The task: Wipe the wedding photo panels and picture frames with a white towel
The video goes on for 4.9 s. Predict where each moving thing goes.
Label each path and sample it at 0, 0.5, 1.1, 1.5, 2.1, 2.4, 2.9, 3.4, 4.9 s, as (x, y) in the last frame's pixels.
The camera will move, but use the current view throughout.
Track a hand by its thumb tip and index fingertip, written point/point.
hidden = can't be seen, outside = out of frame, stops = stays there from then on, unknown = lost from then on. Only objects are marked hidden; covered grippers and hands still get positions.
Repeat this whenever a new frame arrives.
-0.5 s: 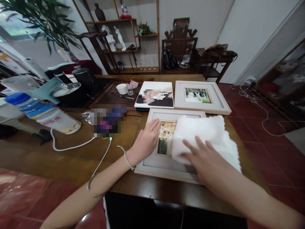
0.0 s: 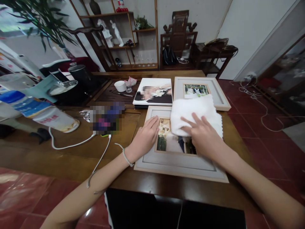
white towel: (196, 116) (200, 147) (195, 112) (200, 155) (192, 120) (187, 142) (193, 120) (188, 122) (185, 153)
right hand: (196, 136)/(179, 128) (191, 170)/(178, 161) (189, 128)/(177, 120) (194, 177)/(174, 168) (186, 138)/(173, 129) (180, 160)/(165, 154) (187, 137)/(174, 129) (199, 137)/(173, 125) (194, 171)/(165, 166)

